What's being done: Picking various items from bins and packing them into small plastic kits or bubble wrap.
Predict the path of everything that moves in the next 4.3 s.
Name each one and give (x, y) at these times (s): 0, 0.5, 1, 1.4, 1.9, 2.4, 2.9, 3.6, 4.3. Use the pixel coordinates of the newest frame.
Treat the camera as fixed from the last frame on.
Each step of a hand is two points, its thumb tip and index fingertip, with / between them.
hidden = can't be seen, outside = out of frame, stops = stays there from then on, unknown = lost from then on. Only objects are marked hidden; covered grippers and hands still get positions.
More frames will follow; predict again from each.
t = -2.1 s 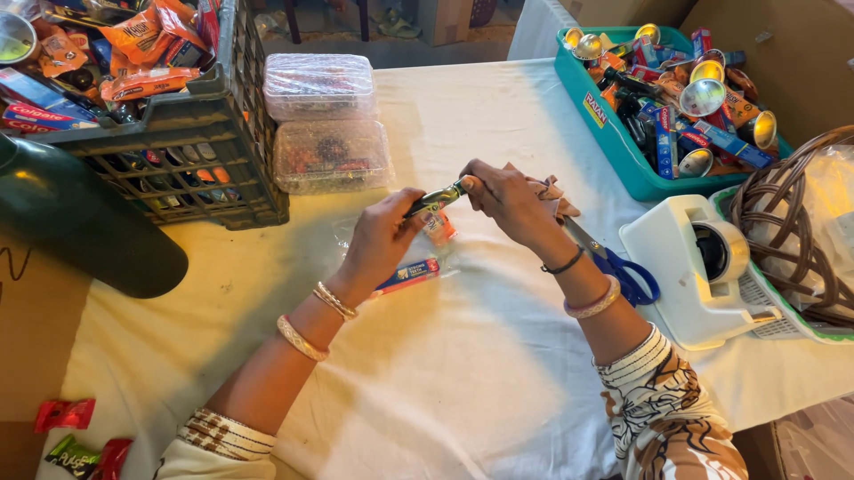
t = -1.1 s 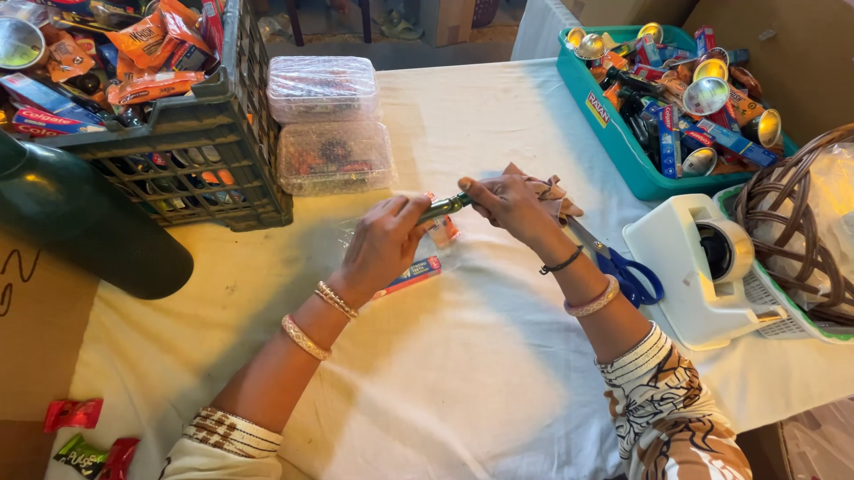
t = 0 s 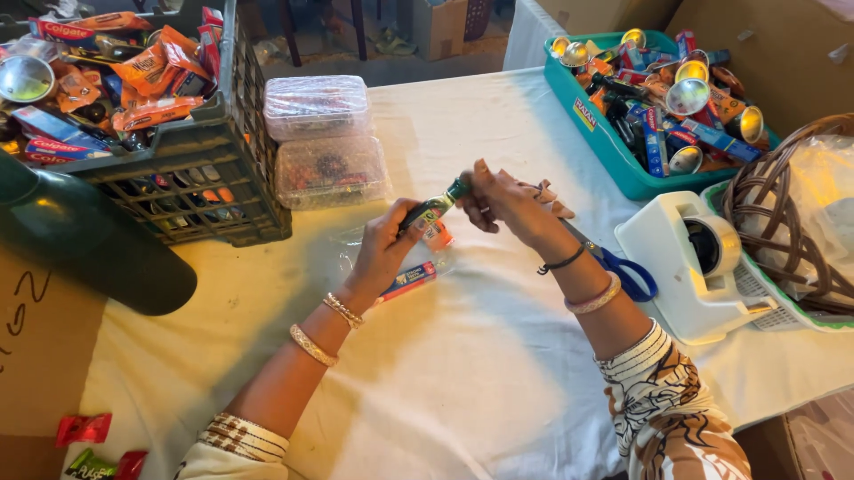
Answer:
small dark green hair oil bottle: (432, 209) (424, 207) (423, 207) (445, 199) (462, 209) (448, 208) (439, 213) (373, 267) (375, 266)
clear plastic pouch: (408, 259) (408, 259) (408, 259) (408, 259) (398, 259) (392, 260) (392, 254) (382, 254) (383, 259)
small Colgate toothpaste box: (404, 280) (404, 280) (404, 280) (404, 280) (404, 280) (404, 280) (404, 280) (382, 280) (386, 280)
orange sachet: (436, 236) (436, 236) (436, 236) (436, 236) (436, 236) (436, 236) (436, 236) (436, 236) (435, 215)
left hand: (425, 225)/(422, 213) (420, 214)/(428, 219) (419, 214)/(423, 228) (395, 210)/(398, 196) (409, 246)/(428, 221) (397, 232)/(394, 224) (403, 229)/(397, 225) (383, 207)/(375, 210) (372, 227)/(368, 228)
right hand: (475, 166)/(472, 215) (432, 211)/(428, 181) (427, 213)/(429, 185) (449, 194)/(456, 156) (459, 197)/(468, 173) (455, 191)/(466, 171) (450, 195)/(456, 181) (418, 225)/(406, 235) (442, 220)/(445, 197)

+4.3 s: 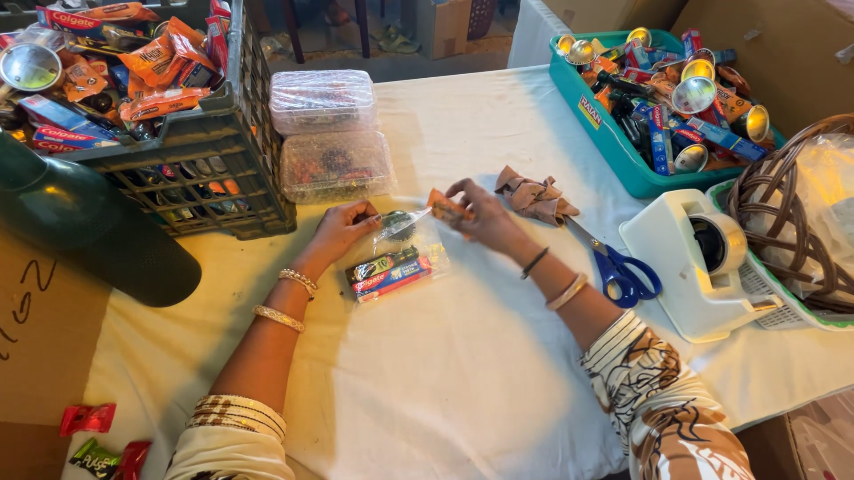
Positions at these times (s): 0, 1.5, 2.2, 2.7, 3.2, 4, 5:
orange sachet: (450, 209) (423, 219) (380, 253) (383, 251) (372, 256) stops
small dark round container: (396, 224) (396, 224) (396, 224) (396, 224) (396, 224) (396, 224) (452, 219)
left hand: (379, 223)/(376, 225) (381, 216)/(378, 218) (383, 217)/(378, 220) (386, 218)/(381, 220) (379, 257)/(375, 226) (378, 244)/(364, 240) (371, 237)/(366, 233)
right hand: (450, 217)/(453, 194) (450, 201)/(456, 199) (422, 236)/(411, 233) (413, 251)/(416, 239) (407, 256)/(402, 243) (428, 240)/(425, 229) (446, 237)/(441, 213)

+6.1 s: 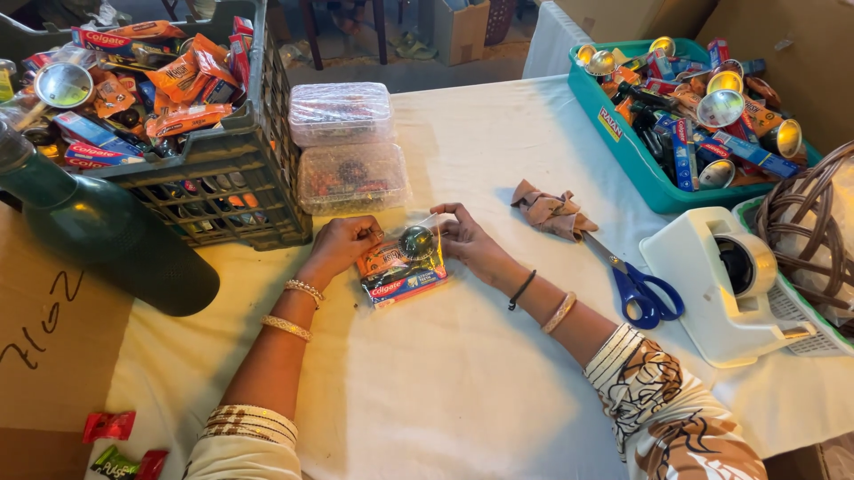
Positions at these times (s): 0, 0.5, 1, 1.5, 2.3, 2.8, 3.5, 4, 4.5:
small dark green hair oil bottle: (396, 275) (395, 275) hidden hidden hidden hidden hidden (369, 269) (369, 269)
clear plastic pouch: (402, 261) (401, 265) (415, 273) (423, 275) (421, 264) (414, 269) (380, 261) stops
small Colgate toothpaste box: (406, 285) (406, 285) (412, 287) (420, 292) (430, 282) (405, 287) (383, 285) stops
orange sachet: (382, 260) (379, 264) hidden hidden (355, 256) hidden hidden (351, 255) (351, 255)
small dark round container: (418, 241) (413, 243) (433, 243) hidden hidden hidden (386, 242) stops
left hand: (380, 238)/(377, 236) (389, 238)/(379, 234) (425, 253)/(428, 230) (435, 272)/(429, 244) (437, 279)/(427, 260) (422, 267)/(415, 247) (366, 282)/(366, 239) (338, 282)/(340, 250) (438, 315)/(441, 303)
right hand: (435, 244)/(430, 215) (422, 251)/(418, 221) (426, 250)/(430, 235) (455, 214)/(454, 211) (508, 270)/(505, 257) outside outside unknown

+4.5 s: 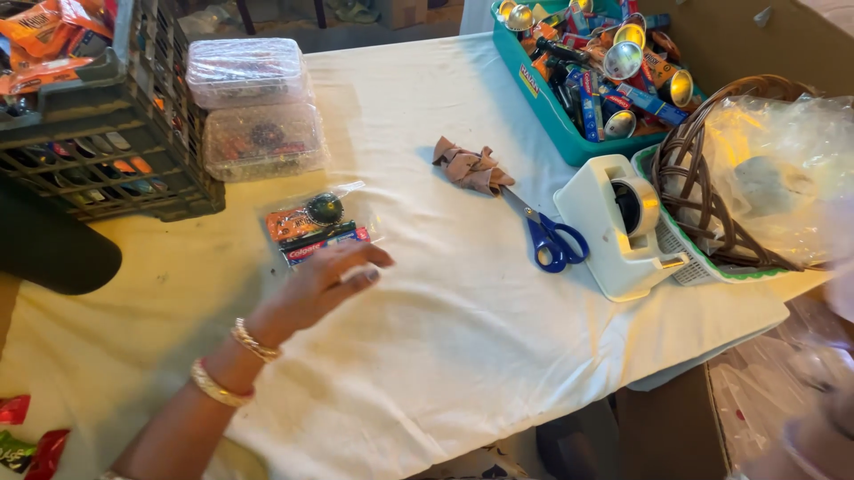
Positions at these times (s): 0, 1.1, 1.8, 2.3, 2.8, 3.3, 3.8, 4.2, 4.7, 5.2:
crumpled brown cloth: (471, 167) (465, 153) (380, 203) (388, 169) (376, 232) (400, 188) (450, 170) (486, 177) stops
clear hinged plastic box: (830, 349) (362, 221) (396, 242) (377, 239) (336, 185) (369, 236) (341, 206) (330, 198) (358, 187) (370, 213)
left hand: (373, 275)/(378, 264) (317, 232)/(315, 204) (355, 258)/(355, 228) (345, 250)/(344, 218) (310, 231)/(289, 205) (324, 235)/(307, 189) (298, 218)/(260, 177) (286, 216)/(253, 178) (337, 252)/(274, 170) (347, 264)/(298, 181)
right hand: (667, 300)/(717, 272) (455, 133)/(448, 124) (353, 228)/(350, 206) (402, 168)/(397, 163) (394, 198)/(383, 195) (391, 191)/(392, 191) (437, 186)/(447, 162) (406, 247)/(391, 153) (407, 217)/(410, 129) (419, 224)/(388, 180)

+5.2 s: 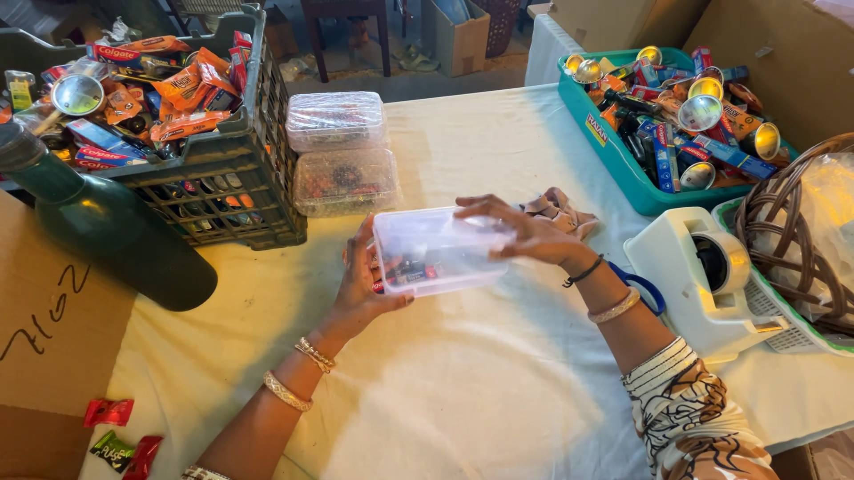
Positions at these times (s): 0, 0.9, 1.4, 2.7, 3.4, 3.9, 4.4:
small dark green hair oil bottle: (378, 269) (378, 269) (378, 269) (411, 251) hidden hidden hidden
clear plastic pouch: (403, 265) (403, 265) (389, 259) (412, 239) (411, 260) (416, 268) (416, 280)
small Colgate toothpaste box: (406, 281) (406, 281) (406, 281) (423, 263) (420, 279) (426, 285) (423, 289)
orange sachet: (361, 257) (361, 257) (361, 257) (388, 236) (383, 254) hidden hidden
small dark round container: (395, 243) (395, 243) (395, 243) (419, 220) (411, 246) (415, 257) hidden
clear hinged plastic box: (440, 249) (371, 235) (390, 251) (412, 263) stops
left hand: (413, 297)/(373, 217) (315, 241)/(302, 194) (343, 257)/(332, 207) (353, 247)/(359, 235) (398, 271)/(387, 231) (408, 284)/(401, 243) (412, 289)/(411, 275)
right hand: (488, 262)/(458, 218) (455, 218)/(449, 216) (431, 222)/(427, 214) (448, 191)/(449, 189) (416, 227)/(419, 215) (423, 240)/(418, 232) (412, 269)/(411, 264)

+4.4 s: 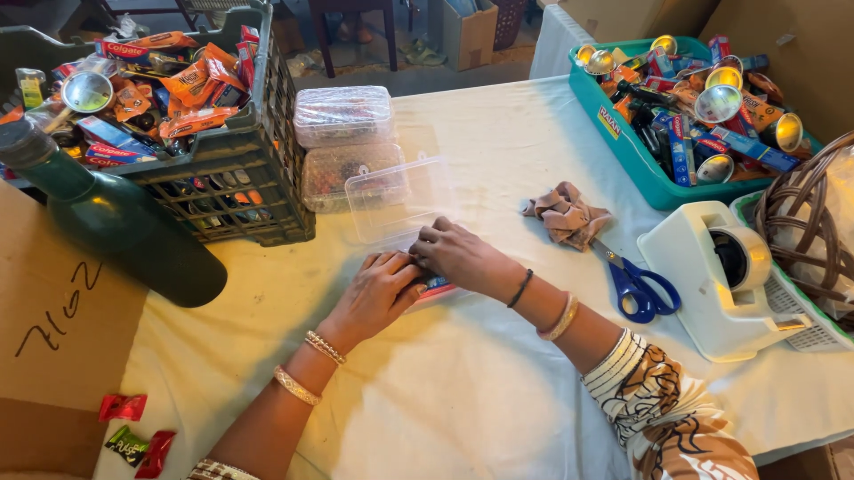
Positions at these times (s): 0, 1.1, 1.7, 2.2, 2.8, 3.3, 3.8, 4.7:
clear plastic pouch: (427, 280) (430, 269) (430, 269) (431, 269) (433, 257) stops
clear hinged plastic box: (424, 269) (424, 269) (424, 269) (424, 269) (426, 255) stops
left hand: (422, 288)/(421, 274) (426, 305)/(421, 288) (424, 304)/(420, 287) (425, 304)/(423, 284) (424, 293)/(423, 272) (425, 290)/(411, 243) (420, 297)/(427, 251) (414, 298)/(424, 249)
right hand: (423, 268)/(422, 263) (473, 285)/(436, 244) (460, 255)/(460, 253) (457, 246)/(456, 237) (455, 210)/(457, 182) (488, 267)/(459, 240) (476, 284)/(468, 255) (448, 263)/(469, 256)

